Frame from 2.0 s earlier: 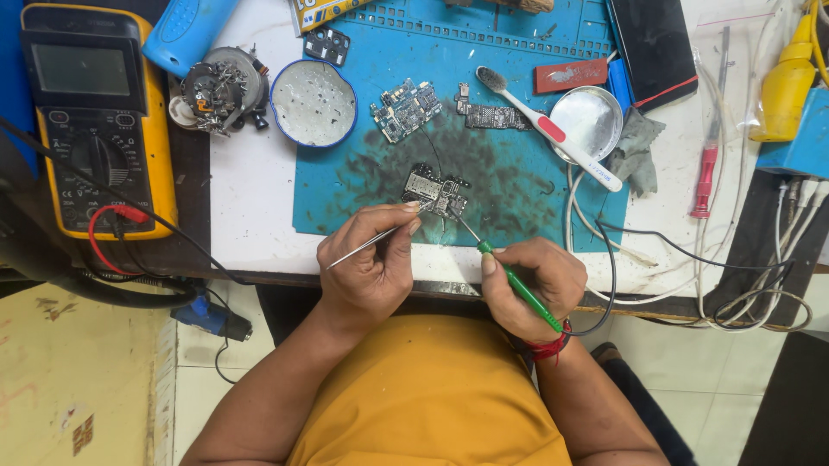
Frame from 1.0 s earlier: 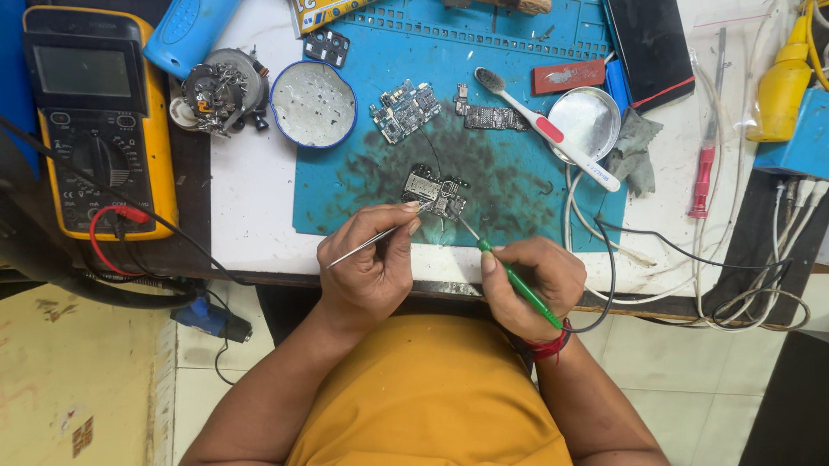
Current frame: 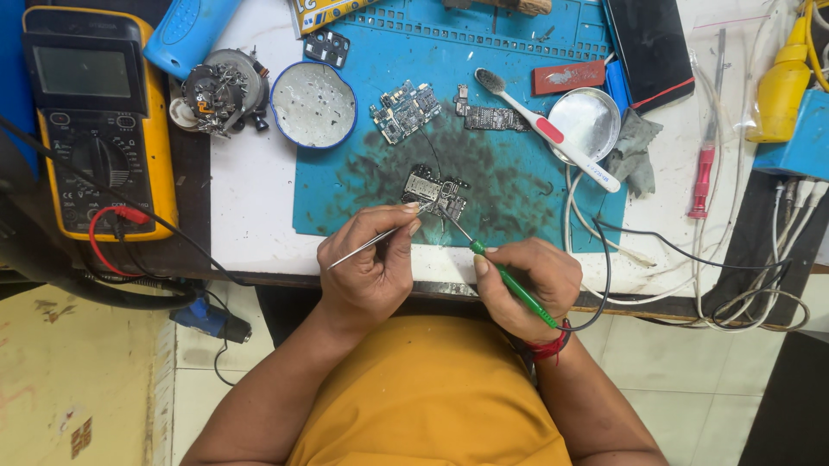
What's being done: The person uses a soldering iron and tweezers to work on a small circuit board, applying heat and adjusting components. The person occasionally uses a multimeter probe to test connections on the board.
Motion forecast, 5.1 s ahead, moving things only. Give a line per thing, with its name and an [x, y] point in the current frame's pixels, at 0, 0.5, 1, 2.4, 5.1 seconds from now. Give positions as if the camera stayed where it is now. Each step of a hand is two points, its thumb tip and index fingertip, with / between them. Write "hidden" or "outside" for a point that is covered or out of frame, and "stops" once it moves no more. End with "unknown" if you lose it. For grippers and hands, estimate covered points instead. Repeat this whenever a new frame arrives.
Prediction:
green soldering iron: [505, 276] [515, 280] [475, 252] [506, 253] outside
metal tweezers: [376, 238] [376, 240] [342, 234] [357, 217] [343, 239]
left hand: [414, 221]/[407, 214] [414, 222]/[407, 215] [387, 227]/[377, 216] [394, 209]/[389, 202] [382, 231]/[375, 226]
right hand: [484, 256]/[494, 254] [498, 256]/[504, 254] [464, 247]/[456, 214] [480, 239]/[493, 235] outside

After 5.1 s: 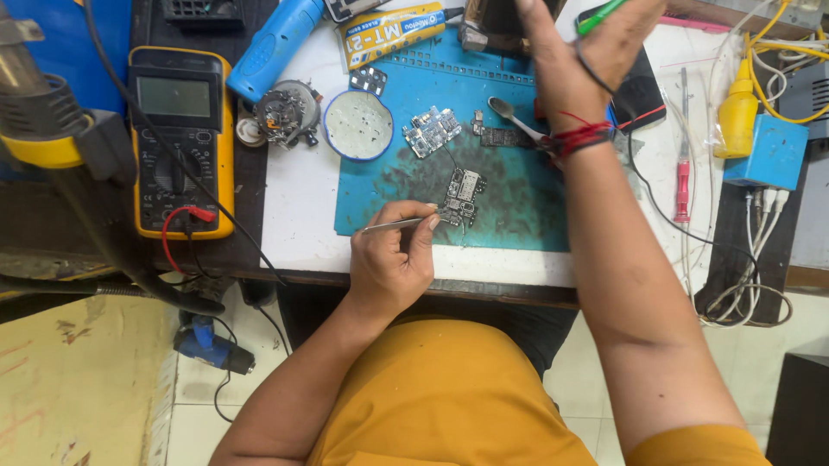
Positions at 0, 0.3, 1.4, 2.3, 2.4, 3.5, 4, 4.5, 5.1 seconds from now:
green soldering iron: [598, 17] [623, 24] [610, 24] [602, 21] [601, 20] [606, 53] [595, 36] [591, 27] [593, 24]
metal tweezers: [399, 223] [413, 228] stops
left hand: [433, 216]/[427, 210] [444, 220]/[434, 212] stops
right hand: [539, 14]/outside [543, 48]/outside [531, 42]/outside [523, 30]/outside [524, 28]/outside [536, 66]/[623, 9] [532, 44]/outside [522, 39]/outside [525, 34]/outside

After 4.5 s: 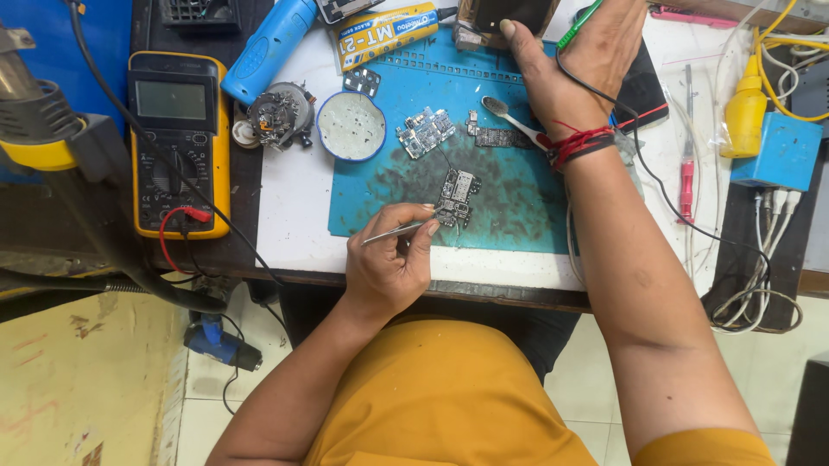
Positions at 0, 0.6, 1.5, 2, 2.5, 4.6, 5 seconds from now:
right hand: [512, 33]/outside [515, 28]/outside [512, 38]/outside [511, 44]/outside [522, 14]/outside unknown

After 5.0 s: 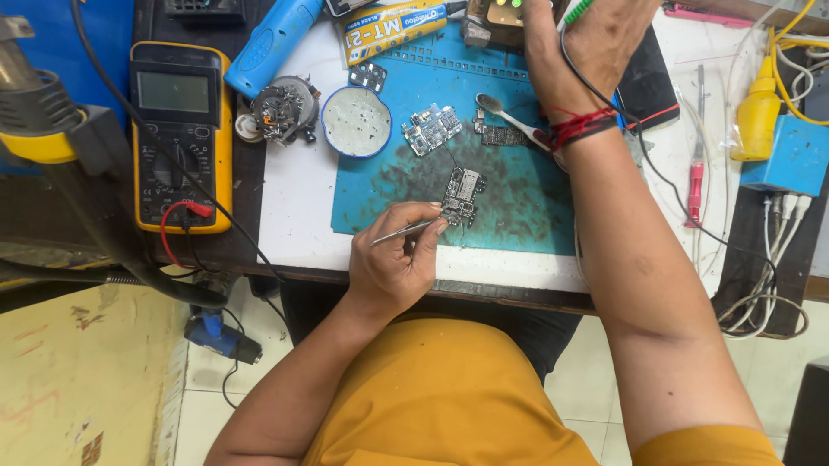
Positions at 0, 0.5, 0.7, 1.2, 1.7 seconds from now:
green soldering iron: hidden hidden [619, 84] [537, 215] [543, 221]
metal tweezers: [408, 229] [408, 229] [400, 234] [594, 425] hidden
left hand: [442, 220]/[430, 213] [440, 222]/[428, 213] [438, 225]/[431, 214] [556, 434]/[583, 415] [601, 443]/[623, 426]

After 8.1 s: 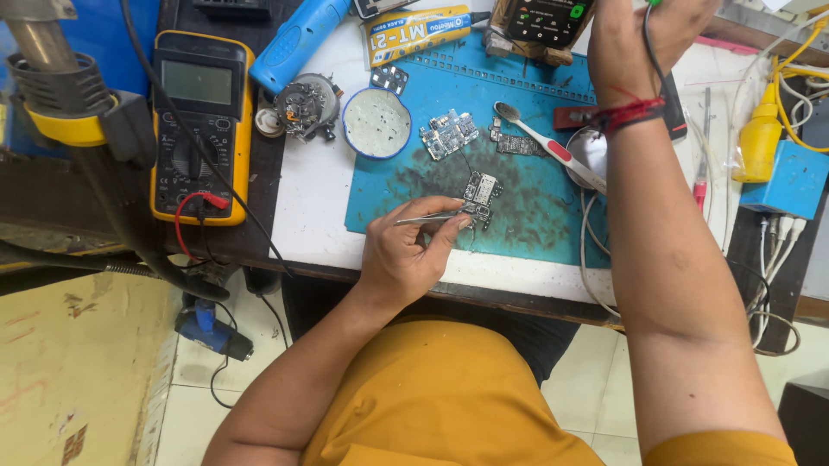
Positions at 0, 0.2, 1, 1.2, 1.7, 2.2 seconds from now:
green soldering iron: hidden [650, 14] [649, 39] [665, 82] [572, 236] [540, 254]
left hand: [463, 219]/[457, 205] [464, 221]/[457, 205] [464, 223]/[457, 208] [465, 222]/[458, 206] [457, 211]/[451, 196] [451, 203]/[446, 197]

